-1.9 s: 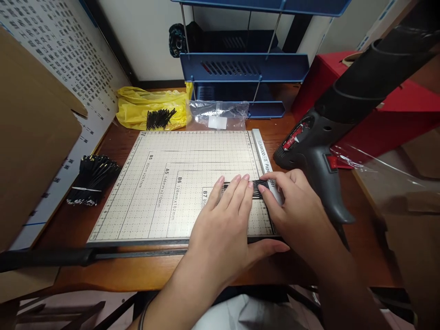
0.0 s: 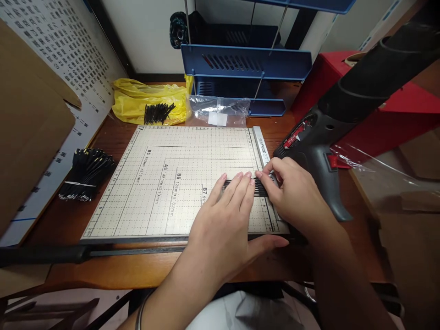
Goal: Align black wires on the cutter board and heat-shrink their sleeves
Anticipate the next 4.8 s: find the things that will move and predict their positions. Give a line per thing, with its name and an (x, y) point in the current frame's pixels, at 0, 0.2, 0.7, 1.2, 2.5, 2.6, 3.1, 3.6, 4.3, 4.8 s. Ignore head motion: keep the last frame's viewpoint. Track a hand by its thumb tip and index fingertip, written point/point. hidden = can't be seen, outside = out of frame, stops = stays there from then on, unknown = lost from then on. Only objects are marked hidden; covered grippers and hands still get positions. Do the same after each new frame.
left hand: (290, 241)/(255, 181) (290, 241)/(255, 181) (289, 240)/(254, 182) (290, 239)/(256, 181) (290, 240)/(257, 183) (289, 239)/(257, 183) (291, 240)/(255, 180) (291, 239)/(256, 177) (288, 245)/(264, 187) (288, 246)/(265, 191)
right hand: (260, 173)/(266, 180) (261, 173)/(267, 180) (270, 162)/(276, 164) (262, 176)/(270, 152) (269, 183)/(272, 153) (270, 183)/(271, 154) (314, 174)/(324, 151) (322, 178)/(332, 153) (325, 177)/(330, 151) (325, 177)/(330, 149)

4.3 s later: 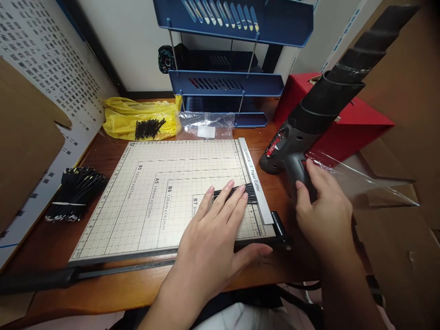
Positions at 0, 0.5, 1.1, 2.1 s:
row of black sleeved wires: (246, 193) (246, 194) (238, 193) (231, 197)
black and grey heat gun: (308, 123) (308, 123) (308, 123) (336, 97)
left hand: (271, 247)/(249, 195) (272, 248)/(250, 198) (257, 229)/(235, 174) (211, 220)/(213, 189)
right hand: (301, 182)/(304, 158) (301, 182)/(303, 157) (356, 125)/(285, 132) (408, 35)/(294, 93)

